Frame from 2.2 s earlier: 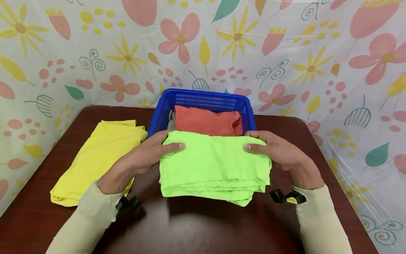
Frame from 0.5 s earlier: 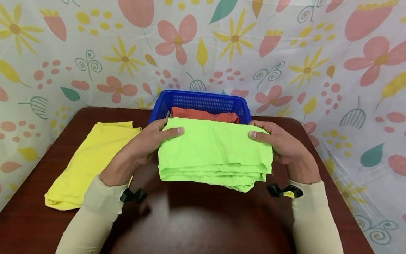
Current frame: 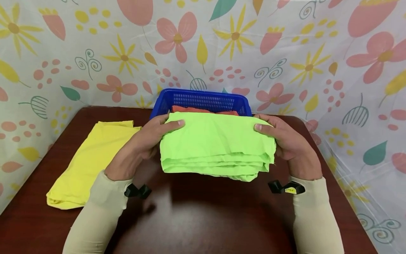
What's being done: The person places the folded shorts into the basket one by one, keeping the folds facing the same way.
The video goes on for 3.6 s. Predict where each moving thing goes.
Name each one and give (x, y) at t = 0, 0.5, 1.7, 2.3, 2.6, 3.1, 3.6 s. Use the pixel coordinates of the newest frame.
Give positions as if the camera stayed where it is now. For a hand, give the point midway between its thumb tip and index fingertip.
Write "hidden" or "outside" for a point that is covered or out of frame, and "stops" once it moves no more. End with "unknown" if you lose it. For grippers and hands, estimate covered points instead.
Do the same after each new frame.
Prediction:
folded neon green shorts: (217, 144) (215, 136) (211, 116) (212, 109) (211, 106) stops
left hand: (193, 121) (191, 115) (184, 98) (188, 97) (189, 94) stops
right hand: (257, 128) (256, 117) (254, 102) (253, 95) (253, 93) (247, 95) (246, 94)

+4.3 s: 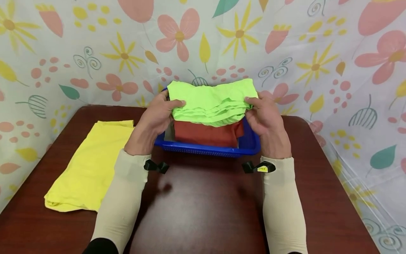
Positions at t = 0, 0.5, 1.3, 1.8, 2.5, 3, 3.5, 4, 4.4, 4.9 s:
folded neon green shorts: (212, 102) (212, 103) (211, 104) (210, 103) (209, 107) (208, 110) (208, 110) stops
left hand: (191, 94) (191, 93) (192, 99) (190, 98) (186, 99) (185, 103) (180, 101) (182, 101) stops
right hand: (250, 91) (250, 95) (253, 97) (251, 98) (249, 101) (250, 102) (248, 101) (248, 101) (245, 102) (244, 105)

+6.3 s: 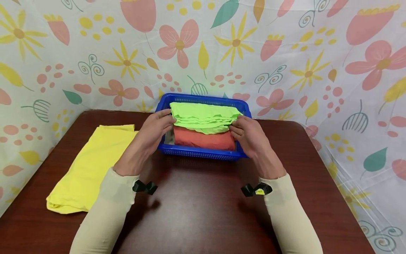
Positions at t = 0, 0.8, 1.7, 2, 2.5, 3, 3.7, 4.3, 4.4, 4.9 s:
left hand: (179, 114) (183, 124) (175, 141) (178, 145) (178, 158) (174, 165) (163, 168) (142, 159) (135, 158) (123, 164)
right hand: (244, 119) (247, 121) (252, 139) (251, 145) (250, 154) (245, 165) (239, 172) (236, 174) stops

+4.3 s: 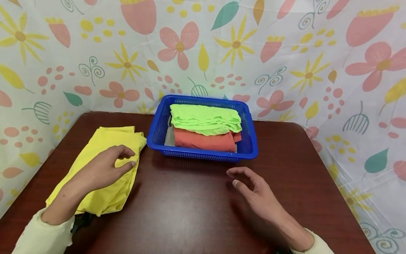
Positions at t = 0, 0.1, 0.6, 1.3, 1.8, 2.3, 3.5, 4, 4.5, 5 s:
folded yellow shorts: (100, 169) (100, 169) (99, 170) (112, 184) (122, 200) (147, 211) (198, 208) stops
left hand: (142, 161) (135, 160) (123, 165) (130, 183) (140, 205) (162, 235) (203, 227) (204, 211) (188, 187) (173, 178)
right hand: (237, 176) (237, 176) (236, 177) (235, 179) (235, 179) (234, 180) (239, 179) (245, 173) (249, 171) (250, 170)

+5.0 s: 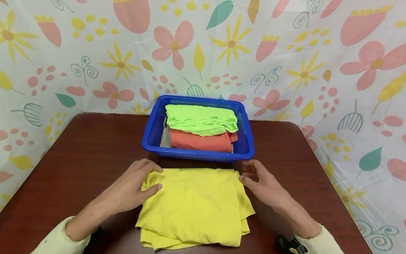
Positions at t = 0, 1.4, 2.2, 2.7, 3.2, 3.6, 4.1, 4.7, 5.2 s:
left hand: (169, 179) (159, 181) (163, 183) (165, 178) (169, 180) (173, 182) (174, 194) stops
right hand: (247, 170) (250, 172) (241, 177) (240, 176) (236, 179) (232, 190) (232, 194) stops

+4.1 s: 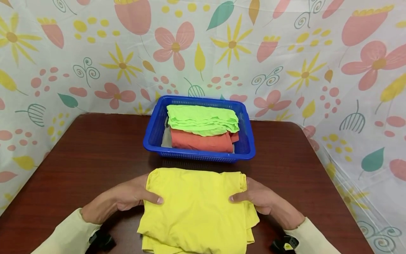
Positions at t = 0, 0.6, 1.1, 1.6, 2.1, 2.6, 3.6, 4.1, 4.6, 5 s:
folded yellow shorts: (197, 211) (198, 212) (198, 212) (198, 212) (200, 206) (201, 198) (201, 175) (206, 166) (207, 152) (209, 143)
left hand: (175, 194) (176, 192) (176, 191) (175, 190) (175, 185) (175, 178) (174, 157) (178, 147) (178, 135) (178, 126)
right hand: (233, 194) (234, 194) (235, 195) (236, 193) (239, 186) (240, 178) (243, 158) (247, 151) (250, 139) (252, 131)

